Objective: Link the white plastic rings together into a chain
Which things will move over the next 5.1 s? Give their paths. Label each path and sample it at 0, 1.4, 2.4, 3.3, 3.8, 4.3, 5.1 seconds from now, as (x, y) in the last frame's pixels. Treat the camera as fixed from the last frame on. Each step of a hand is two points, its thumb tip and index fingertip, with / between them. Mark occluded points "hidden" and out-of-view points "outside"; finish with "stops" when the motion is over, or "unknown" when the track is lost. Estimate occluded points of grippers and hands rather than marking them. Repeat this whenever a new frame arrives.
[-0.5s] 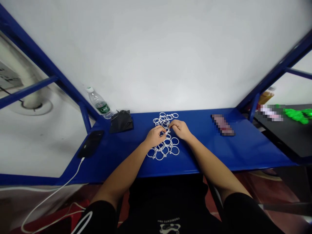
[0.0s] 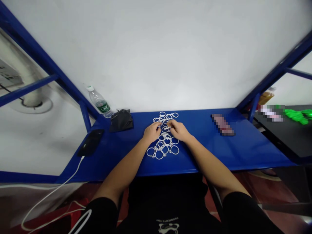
left hand: (158, 128)/(162, 123) (160, 129)/(160, 130) (157, 125)/(160, 125) (160, 127)/(164, 127) (161, 127)/(160, 120) (157, 127)/(158, 128) (156, 126)/(160, 123)

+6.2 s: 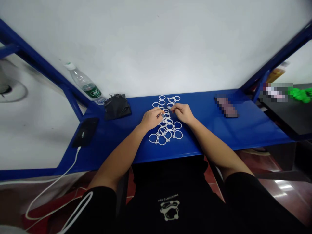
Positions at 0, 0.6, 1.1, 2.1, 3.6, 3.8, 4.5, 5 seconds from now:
left hand: (160, 115)/(165, 113) (161, 116)/(166, 113) (156, 110)/(159, 108) (158, 110)/(160, 108) (155, 112)/(161, 108) (159, 112)/(162, 108) (163, 112)/(166, 104) (159, 113)/(162, 111)
right hand: (176, 111)/(170, 111) (177, 109)/(170, 106) (173, 112)/(169, 109) (174, 113)/(169, 110) (175, 111)/(170, 111) (175, 111)/(170, 112) (174, 110)/(168, 103) (176, 109)/(171, 108)

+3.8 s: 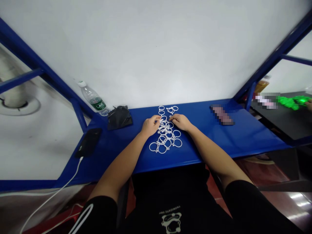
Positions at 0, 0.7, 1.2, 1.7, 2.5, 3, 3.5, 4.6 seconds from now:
right hand: (173, 120)/(169, 121) (172, 119)/(166, 113) (174, 118)/(169, 117) (172, 118)/(169, 117) (173, 119)/(169, 118) (175, 118)/(171, 121) (174, 118)/(170, 116) (170, 119)/(168, 111)

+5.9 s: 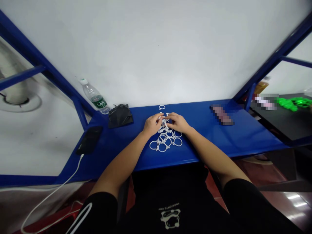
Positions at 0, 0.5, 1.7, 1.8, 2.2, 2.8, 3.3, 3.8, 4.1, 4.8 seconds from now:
left hand: (161, 119)/(163, 114) (160, 119)/(163, 116) (156, 114)/(156, 113) (156, 114)/(157, 114) (154, 117)/(157, 115) (154, 118)/(160, 116) (161, 120)/(163, 116) (162, 120)/(164, 117) (162, 120)/(164, 121) (168, 126)/(167, 119)
right hand: (165, 124)/(164, 119) (170, 118)/(168, 117) (173, 116)/(172, 116) (173, 116)/(172, 116) (173, 117)/(168, 115) (172, 117)/(167, 114) (173, 118)/(168, 119) (173, 120)/(166, 116) (173, 118)/(168, 116) (163, 111)/(160, 108)

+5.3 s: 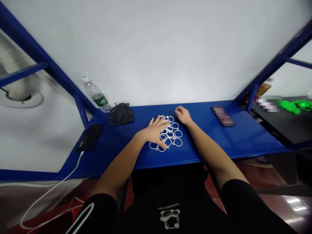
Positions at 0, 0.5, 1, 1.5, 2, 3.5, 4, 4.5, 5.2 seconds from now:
pile of white plastic rings: (168, 133) (169, 127) (169, 127) (168, 127) (169, 128) (165, 125) (167, 126) (168, 129) (170, 130)
left hand: (165, 144)/(169, 122) (170, 134)/(168, 119) (163, 145)/(167, 122) (159, 145)/(164, 122) (168, 135)/(165, 119) (164, 125)/(161, 116) (164, 125)/(163, 119) (167, 129)/(165, 121) (162, 119)/(162, 118)
right hand: (175, 111)/(173, 111) (174, 112)/(170, 113) (174, 113)/(171, 113) (175, 113)/(173, 116) (170, 115)/(168, 114) (165, 137)/(161, 117) (164, 130)/(162, 113) (165, 122)/(164, 116) (166, 119)/(162, 116)

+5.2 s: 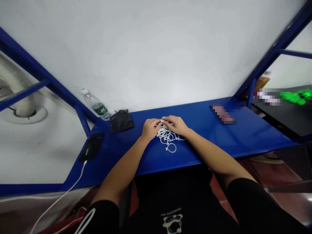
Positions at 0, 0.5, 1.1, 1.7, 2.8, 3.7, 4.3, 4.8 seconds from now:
white plastic ring: (164, 120) (163, 121) (164, 122) (173, 111) (171, 109) stops
white plastic ring: hidden hidden hidden hidden (163, 122) (173, 112) stops
right hand: (165, 122)/(162, 119) (165, 123)/(164, 122) (164, 123)/(162, 121) (174, 115)/(172, 113) (165, 123)/(164, 123) (173, 116)/(172, 115) (163, 123)/(161, 121) (165, 123)/(164, 124)

